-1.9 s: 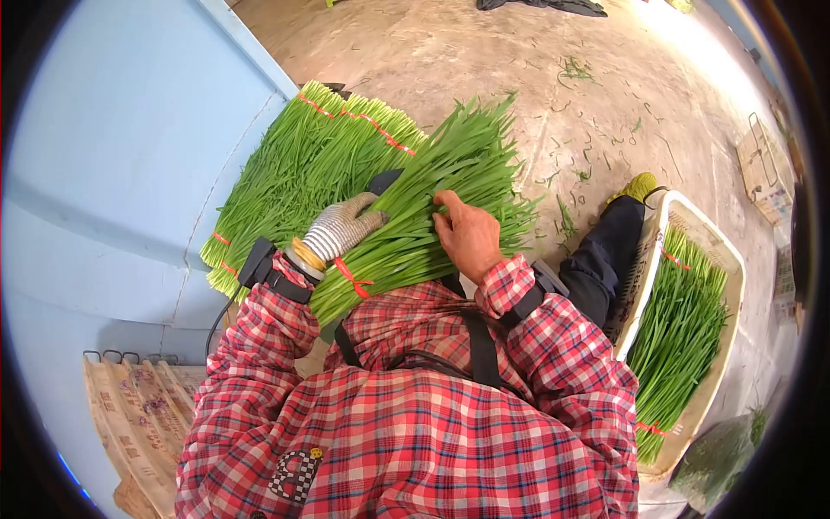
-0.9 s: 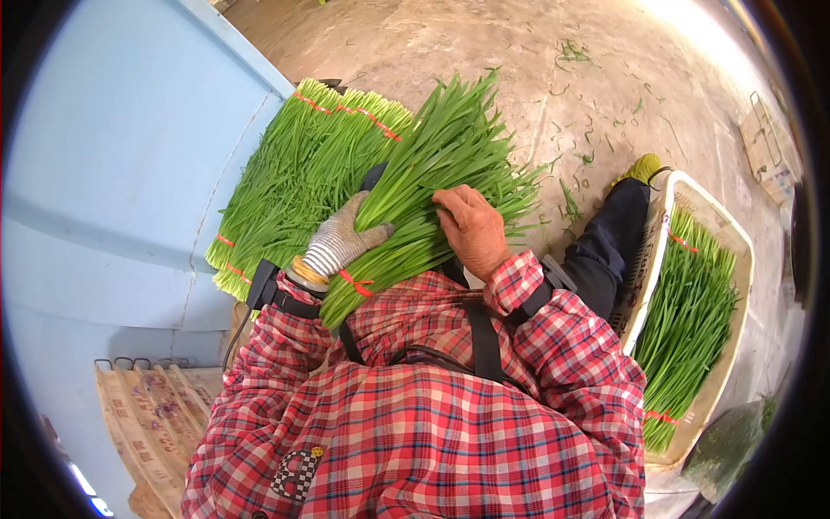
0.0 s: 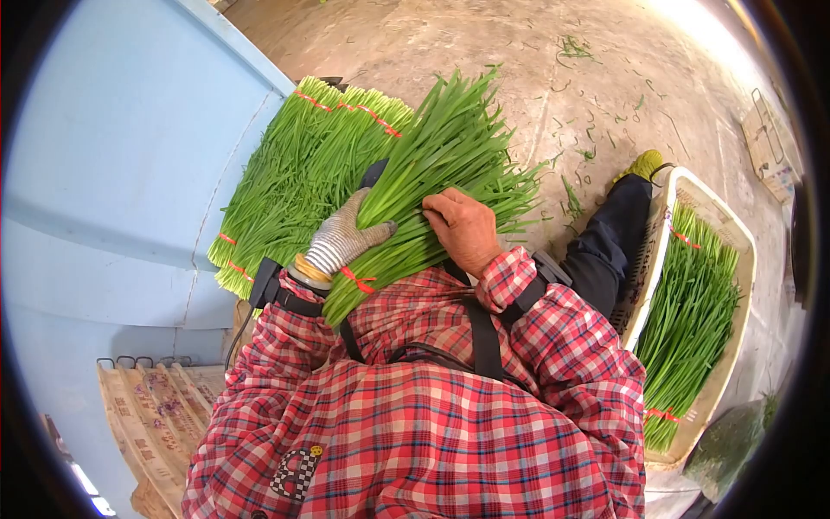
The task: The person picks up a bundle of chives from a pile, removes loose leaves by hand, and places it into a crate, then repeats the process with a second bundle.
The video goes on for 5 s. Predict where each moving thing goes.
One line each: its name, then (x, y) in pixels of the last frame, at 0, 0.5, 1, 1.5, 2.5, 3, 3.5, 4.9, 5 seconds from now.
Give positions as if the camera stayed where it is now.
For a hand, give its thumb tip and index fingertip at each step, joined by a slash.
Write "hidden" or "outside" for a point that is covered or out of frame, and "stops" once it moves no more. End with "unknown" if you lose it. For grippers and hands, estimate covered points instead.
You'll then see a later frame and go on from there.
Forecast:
chive bundle tied with a red band: (418, 202) (417, 203) (420, 200) (421, 200) (416, 199) (412, 197) (415, 188) (422, 184) (419, 179)
right hand: (429, 217)/(429, 207) (450, 220)/(449, 213) (548, 152)/(544, 143) (436, 176)/(432, 164) (432, 181)/(430, 172) (472, 168)/(471, 166) (594, 107)/(587, 83) (447, 271)/(438, 229) (453, 264)/(436, 227)

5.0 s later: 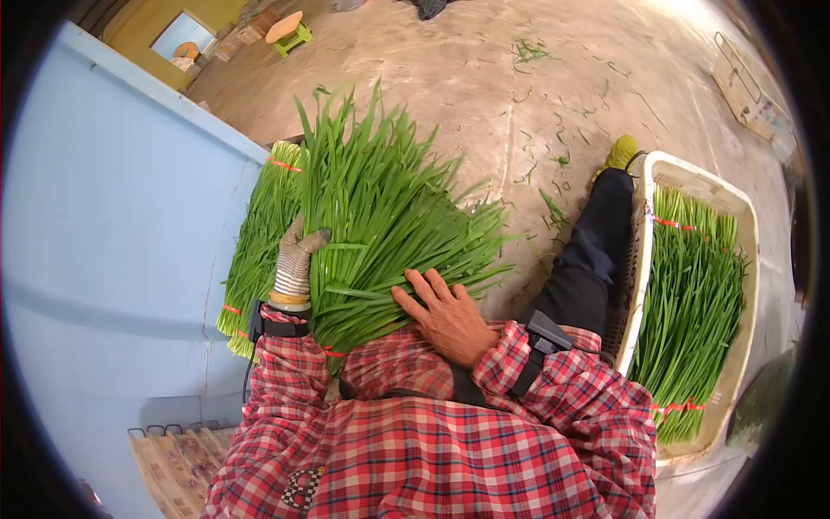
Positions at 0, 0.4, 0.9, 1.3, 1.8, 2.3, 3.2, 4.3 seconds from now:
chive bundle tied with a red band: (376, 244) (364, 244) (375, 244) (366, 247) (363, 246) (359, 248) (357, 255) (371, 258)
left hand: (326, 235)/(322, 213) (320, 244)/(309, 217) (331, 251)/(323, 221) (329, 250)/(320, 221) (310, 248)/(309, 227) (292, 249)/(301, 229) (303, 237)/(302, 224) (315, 233)/(317, 225)
right hand: (423, 317)/(398, 286) (418, 316)/(392, 291) (410, 216)/(406, 182) (398, 189)/(397, 176) (470, 103)/(461, 95) (558, 115)/(557, 117) (393, 310)/(378, 268) (388, 246)/(385, 230)

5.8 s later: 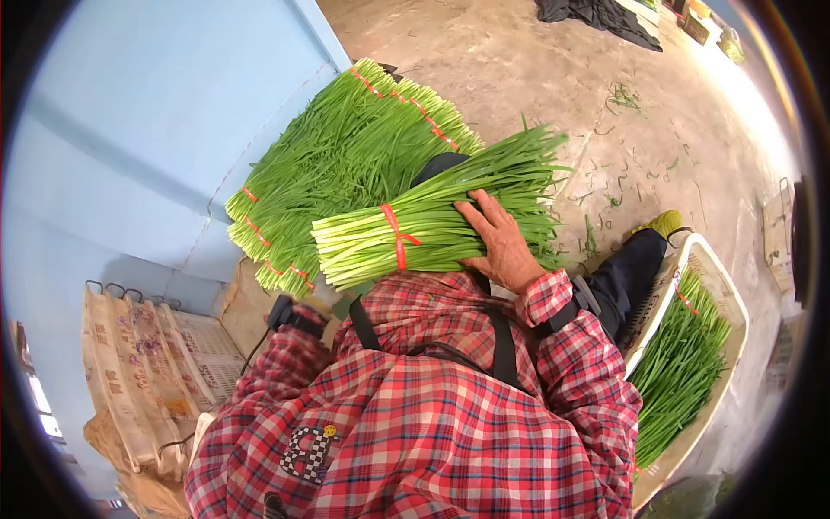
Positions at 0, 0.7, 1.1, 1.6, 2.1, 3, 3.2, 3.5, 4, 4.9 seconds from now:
chive bundle tied with a red band: (447, 218) (498, 161) (491, 150) (495, 158) (473, 155) (507, 184) (508, 192) (508, 180) (496, 182) (519, 193)
left hand: (333, 252)/(350, 238) (421, 153)/(457, 90) (426, 113)/(470, 94) (446, 131)/(479, 102) (428, 128)/(455, 105) (490, 199)/(504, 103) (490, 204)/(508, 114) (486, 181)/(510, 104) (463, 186)/(490, 96) (508, 216)/(523, 123)
right hand: (463, 263)/(459, 204) (532, 211)/(516, 154) (563, 137)/(548, 119) (566, 138)/(574, 123) (622, 142)/(616, 150) (653, 30)/(631, 14) (663, 31)/(641, 20) (659, 41)/(640, 22) (649, 49)/outside unknown

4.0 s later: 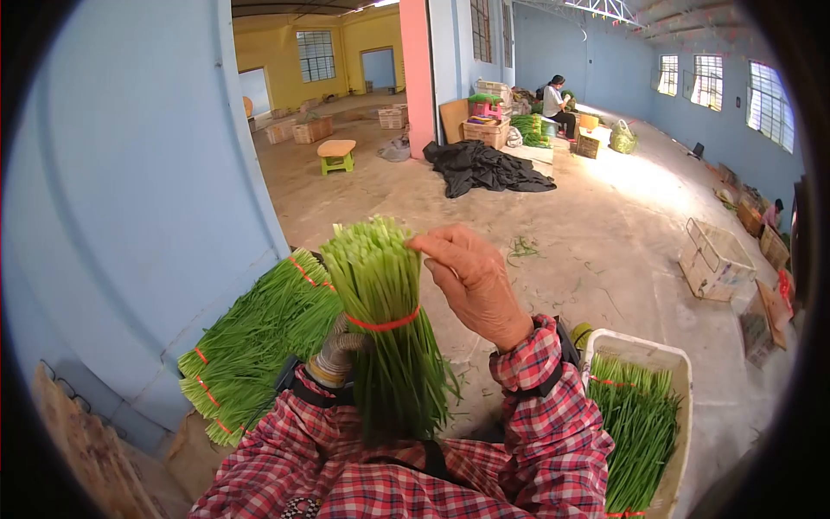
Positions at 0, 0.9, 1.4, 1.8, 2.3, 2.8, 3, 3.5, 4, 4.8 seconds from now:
chive bundle tied with a red band: (389, 340) (408, 346) (412, 343) (414, 343) (415, 343) (412, 340) (411, 340) (414, 345) (413, 344) (424, 349)
single loose chive leaf: hidden (529, 262) hidden hidden hidden (519, 286) stops
left hand: (369, 342)/(383, 293) (403, 360)/(407, 304) (409, 357)/(411, 306) (414, 359)/(412, 311) (414, 359)/(410, 309) (412, 353)/(403, 308) (411, 353)/(402, 308) (413, 359)/(411, 310) (417, 361)/(413, 313) (427, 369)/(418, 323)
right hand: (436, 261)/(420, 240) (567, 227)/(568, 223) (571, 216)/(572, 197) (459, 284)/(463, 284) (464, 281)/(464, 277) (453, 311)/(457, 300) (467, 295)/(469, 288) (645, 183)/(662, 150) (463, 296)/(463, 289) (604, 177)/(607, 164)

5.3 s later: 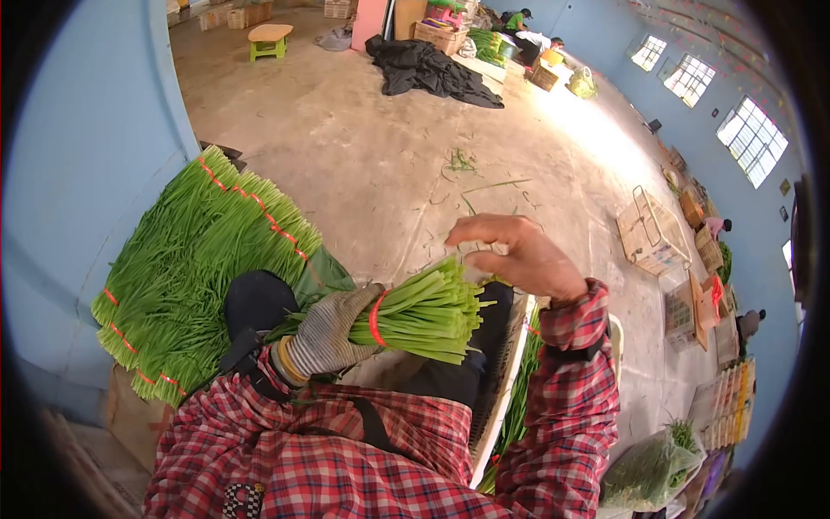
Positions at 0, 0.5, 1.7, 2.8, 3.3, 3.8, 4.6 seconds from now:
chive bundle tied with a red band: (385, 319) (390, 334) (291, 206) (512, 361) (610, 382) (529, 413) (534, 415)
left hand: (388, 348)/(378, 288) (393, 359)/(387, 297) (199, 159)/(211, 146) (584, 308)/(589, 295) (665, 366)/(684, 319) (498, 424)/(512, 413) (523, 403)/(535, 403)
right hand: (474, 256)/(459, 236) (458, 270)/(449, 268) (522, 302)/(518, 297) (590, 358)/(564, 343) (626, 403)/(666, 365) (514, 454)/(549, 440) (501, 441)/(521, 418)

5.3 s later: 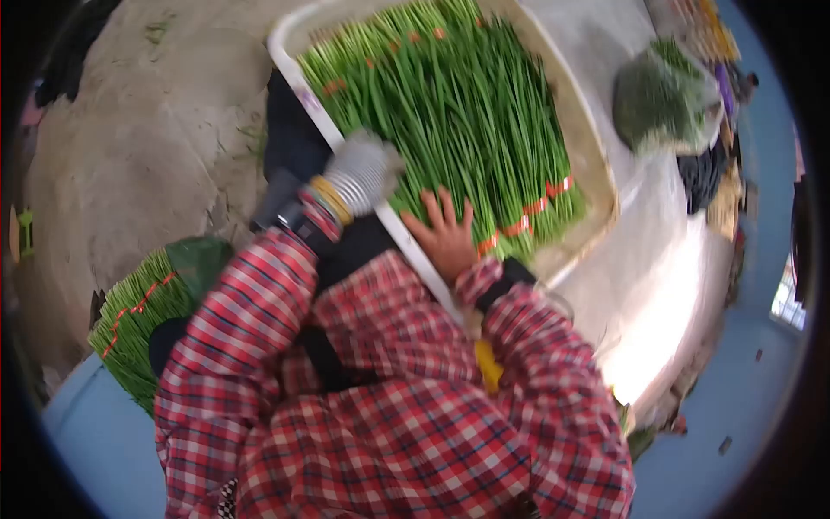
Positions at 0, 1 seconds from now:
chive bundle tied with a red band: (421, 182) (416, 164)
left hand: (392, 178)/(395, 170) (264, 286)/(272, 278)
right hand: (420, 238)/(407, 214) (375, 148)/(358, 121)

